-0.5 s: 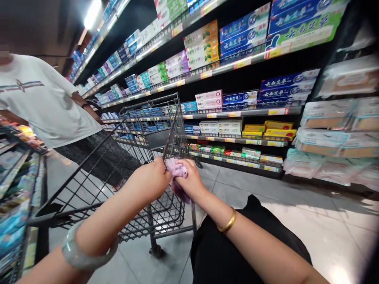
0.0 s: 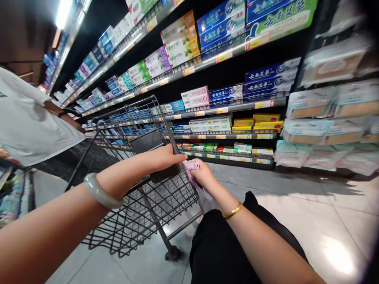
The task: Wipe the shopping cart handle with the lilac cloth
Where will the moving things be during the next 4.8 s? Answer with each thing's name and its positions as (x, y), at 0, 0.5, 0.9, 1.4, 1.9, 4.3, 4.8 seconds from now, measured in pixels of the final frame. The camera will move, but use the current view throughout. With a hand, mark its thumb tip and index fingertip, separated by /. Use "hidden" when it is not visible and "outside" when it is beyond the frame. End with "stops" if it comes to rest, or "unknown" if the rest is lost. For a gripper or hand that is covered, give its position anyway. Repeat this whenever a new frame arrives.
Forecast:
lilac cloth: (192, 170) (206, 162) (213, 160) (223, 169) (222, 156) (234, 140) (234, 142)
black wire shopping cart: (139, 181) (142, 177) (145, 173) (151, 169) (154, 160) (172, 143) (182, 139)
right hand: (191, 170)/(187, 163) (202, 161)/(199, 152) (209, 158)/(208, 150) (221, 157)/(221, 151) (223, 153)/(223, 142) (234, 141)/(233, 126) (227, 143)/(232, 127)

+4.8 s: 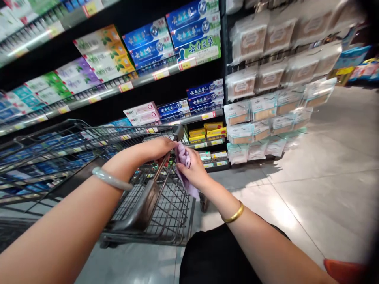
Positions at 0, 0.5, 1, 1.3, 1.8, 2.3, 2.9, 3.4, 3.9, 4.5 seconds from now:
lilac cloth: (185, 164) (186, 168) (194, 171) (191, 166) (193, 167) (193, 172) (189, 170) (188, 169) (180, 168) (177, 168)
black wire shopping cart: (115, 181) (107, 184) (88, 197) (93, 192) (91, 201) (86, 199) (88, 199) (89, 197) (81, 198) (84, 201)
left hand: (178, 145)/(175, 155) (175, 145)/(175, 154) (182, 152)/(176, 152) (180, 145)/(176, 151) (178, 145)/(176, 152) (178, 145)/(176, 154) (177, 145)/(176, 152) (183, 148)/(176, 150) (183, 149)/(178, 148) (149, 179)/(146, 201)
right hand: (178, 167)/(181, 148) (182, 167)/(181, 152) (185, 168)/(189, 158) (186, 167)/(188, 157) (188, 167)/(189, 156) (189, 173)/(190, 162) (184, 171)/(184, 158) (183, 170)/(185, 156) (179, 170)/(179, 155) (176, 170)/(176, 153)

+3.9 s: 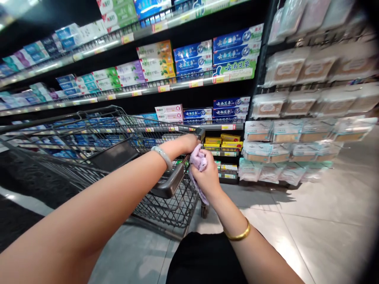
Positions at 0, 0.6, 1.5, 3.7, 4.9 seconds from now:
lilac cloth: (198, 164) (196, 163) (223, 153) (231, 173) (251, 155)
black wire shopping cart: (121, 166) (133, 166) (140, 158) (152, 156) (152, 156)
left hand: (204, 149)/(198, 147) (177, 164)/(168, 182) (209, 159)/(206, 158) (207, 150)/(206, 149) (213, 147)/(213, 142)
right hand: (197, 166)/(200, 152) (196, 164)/(198, 150) (218, 156)/(219, 145) (227, 165)/(227, 160) (246, 152)/(253, 145)

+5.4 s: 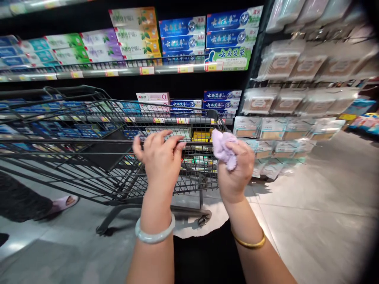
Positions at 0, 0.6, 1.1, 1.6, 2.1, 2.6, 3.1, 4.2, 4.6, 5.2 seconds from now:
lilac cloth: (224, 148) (196, 159) (203, 156) (189, 165) (188, 172) (183, 172) (180, 171) (186, 168) (198, 159) (185, 162)
black wire shopping cart: (124, 154) (122, 157) (117, 157) (119, 157) (120, 161) (114, 159) (115, 162) (112, 162) (106, 160) (111, 157)
left hand: (183, 143)/(182, 140) (178, 144)/(177, 143) (179, 144)/(179, 143) (180, 144)/(179, 142) (181, 146)/(180, 139) (176, 146)/(179, 141) (169, 143)/(167, 136) (167, 144)/(166, 142) (167, 143)/(165, 144) (170, 144)/(170, 147)
right hand: (221, 157)/(220, 147) (197, 164)/(191, 156) (200, 162)/(197, 156) (194, 168)/(188, 164) (182, 173)/(178, 171) unknown

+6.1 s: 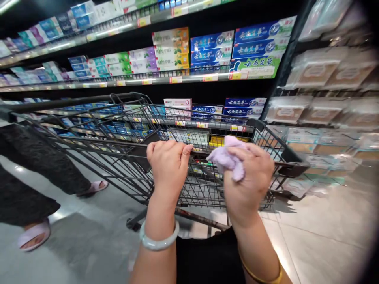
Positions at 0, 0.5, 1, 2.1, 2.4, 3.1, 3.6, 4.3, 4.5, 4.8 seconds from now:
lilac cloth: (229, 156) (194, 167) hidden (201, 165) (203, 157) (178, 159) (156, 151) (161, 154) (182, 155) (170, 176)
black wire shopping cart: (166, 158) (163, 162) (155, 165) (156, 166) (154, 166) (139, 168) (141, 170) (138, 163) (141, 164) (142, 163)
left hand: (191, 145)/(185, 155) (182, 150)/(185, 148) (178, 150)/(184, 148) (177, 150)/(183, 151) (175, 150)/(182, 150) (150, 149)/(157, 145) (146, 152)/(148, 140) (149, 151)/(159, 146) stops
right hand: (226, 162)/(222, 151) (204, 168)/(197, 161) unknown

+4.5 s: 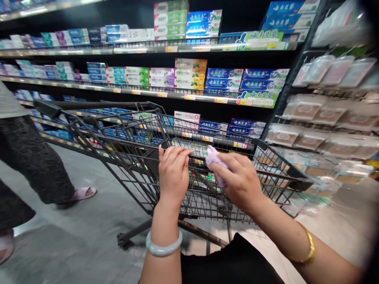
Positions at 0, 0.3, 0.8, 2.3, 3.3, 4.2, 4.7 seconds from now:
lilac cloth: (216, 163) (199, 181) (200, 186) (216, 187) (210, 193) (221, 187) (222, 183)
black wire shopping cart: (178, 167) (180, 167) (186, 167) (200, 164) (199, 163) (195, 162) (198, 160)
left hand: (186, 157)/(193, 152) (187, 156)/(194, 153) (192, 158)/(193, 153) (205, 156)/(205, 156) (202, 155)/(203, 157) (200, 157)/(202, 151) (202, 167)/(201, 166)
right hand: (213, 171)/(206, 166) (205, 189)/(196, 186) (203, 189)/(195, 184) (212, 189)/(210, 189) (204, 193)/(202, 193) (216, 189)/(213, 190) (220, 187)/(216, 187)

